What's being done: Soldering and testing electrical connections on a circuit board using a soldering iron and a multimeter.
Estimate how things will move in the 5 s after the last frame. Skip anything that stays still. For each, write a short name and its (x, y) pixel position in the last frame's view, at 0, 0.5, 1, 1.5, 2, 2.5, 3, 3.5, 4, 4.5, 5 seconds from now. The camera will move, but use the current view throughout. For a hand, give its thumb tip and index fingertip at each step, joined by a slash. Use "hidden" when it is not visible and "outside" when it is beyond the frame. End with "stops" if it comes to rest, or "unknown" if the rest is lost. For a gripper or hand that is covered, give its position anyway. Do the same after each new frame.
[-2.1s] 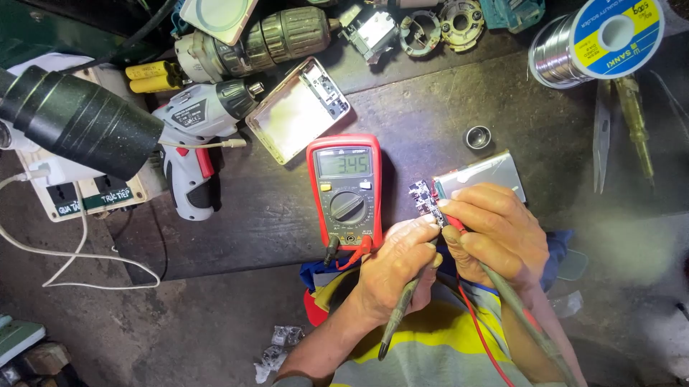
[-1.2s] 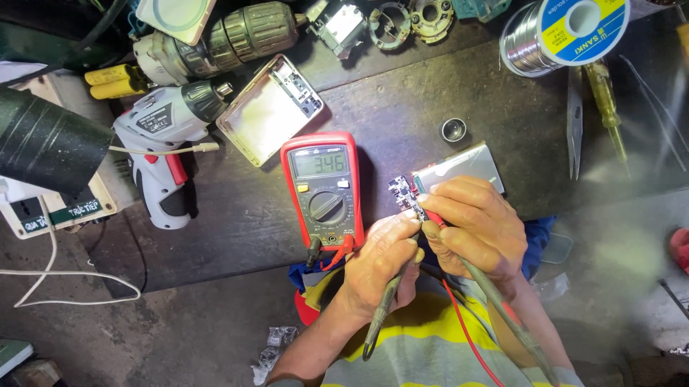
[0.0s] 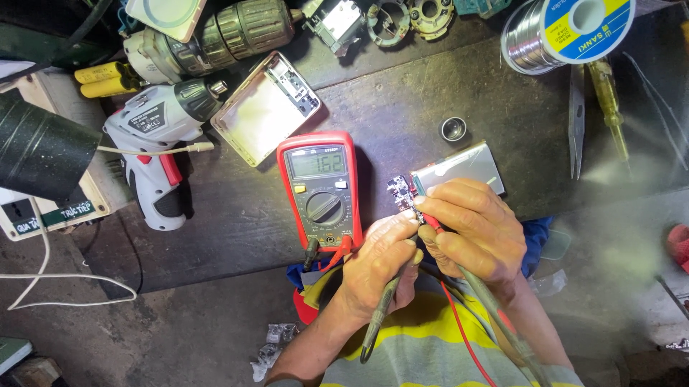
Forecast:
red multimeter probe with grey handle: (481, 287) (473, 282) (478, 283) (482, 283) (477, 285) (474, 283) (470, 283) stops
left hand: (422, 255)/(417, 239) (409, 260)/(411, 246) (408, 261)/(414, 246) (408, 258)/(412, 243) (409, 262)/(412, 243) (410, 258)/(411, 242) stops
right hand: (413, 233)/(429, 246) (422, 231)/(443, 242) (423, 230)/(443, 239) (425, 229)/(451, 240) (421, 229)/(446, 240) stops

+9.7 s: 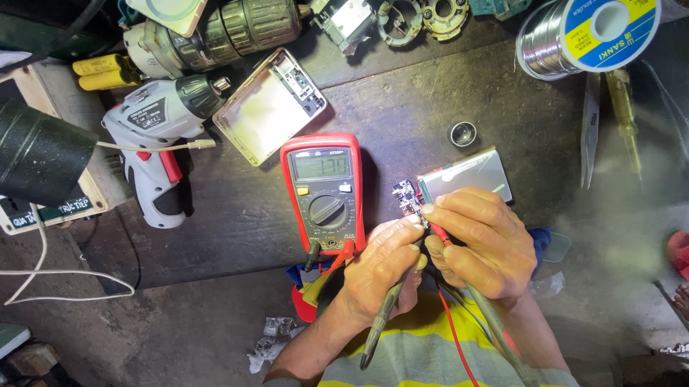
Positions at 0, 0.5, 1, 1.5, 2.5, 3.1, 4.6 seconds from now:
red multimeter probe with grey handle: (476, 296) (475, 295) (477, 293) (476, 294) (488, 289) (482, 288) (487, 285)
right hand: (436, 240)/(460, 256) (431, 238)/(455, 255) (430, 237)/(454, 255) (432, 239)/(454, 254) (436, 237)/(461, 247) (427, 230)/(454, 244) (432, 227)/(451, 235)

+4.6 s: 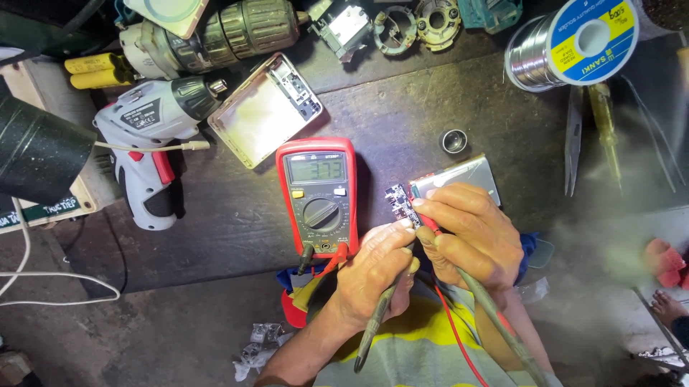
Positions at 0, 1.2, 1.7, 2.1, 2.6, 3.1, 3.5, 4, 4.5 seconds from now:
red multimeter probe with grey handle: (476, 288) (516, 271) (515, 252) (524, 248) (515, 252) (511, 252) (517, 242) (523, 238) (530, 233)
left hand: (405, 266)/(408, 252) (414, 277)/(411, 261) (412, 277)/(410, 263) (409, 276)/(410, 262) (408, 276)/(408, 261) (407, 275)/(407, 262) (408, 274)/(406, 260) (408, 272)/(406, 258) (413, 271)/(411, 257)
right hand: (423, 231)/(441, 239) (428, 221)/(447, 230) (414, 215)/(423, 208) (420, 212)/(433, 207) (411, 215)/(429, 214) (408, 214)/(434, 218) (411, 208)/(436, 211) (415, 205)/(437, 207) (419, 202)/(441, 204)

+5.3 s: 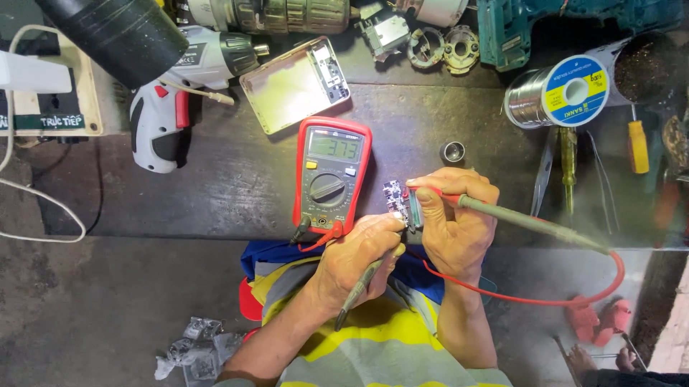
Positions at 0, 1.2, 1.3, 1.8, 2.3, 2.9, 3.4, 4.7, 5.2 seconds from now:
red multimeter probe with grey handle: (510, 216) (516, 220) (516, 219) (513, 218) (519, 221) (515, 218) (516, 218) (514, 225) (451, 300)
right hand: (415, 185)/(436, 190) (422, 188)/(442, 195) (422, 188)/(441, 194) (418, 188)/(437, 192) (424, 189)/(432, 192) (420, 187)/(435, 191) (423, 188)/(437, 193) (420, 190)/(440, 194) (419, 252)/(433, 251)

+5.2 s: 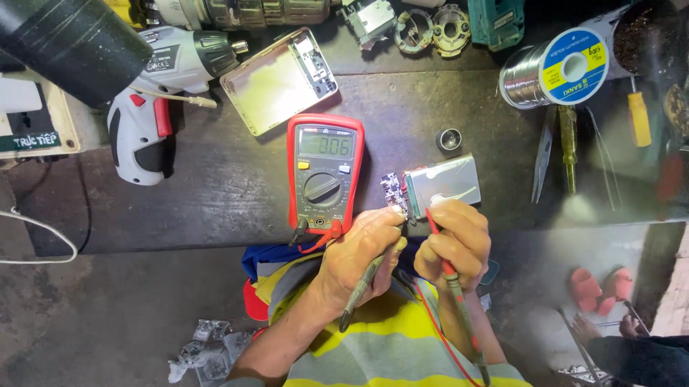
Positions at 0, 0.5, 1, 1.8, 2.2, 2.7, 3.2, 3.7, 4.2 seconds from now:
red multimeter probe with grey handle: (456, 292) (498, 285) (386, 311) (400, 291) (407, 287) (406, 282) (405, 277) stops
left hand: (405, 245)/(403, 232) (402, 245)/(399, 234) (394, 254)/(396, 240) (390, 256)/(399, 230) (394, 248)/(398, 229) stops
right hand: (421, 246)/(435, 243) (434, 253)/(447, 231) (378, 248)/(371, 256) (394, 262)/(391, 246) (397, 260)/(394, 238) (403, 256)/(392, 235) (398, 255)/(390, 228) stops

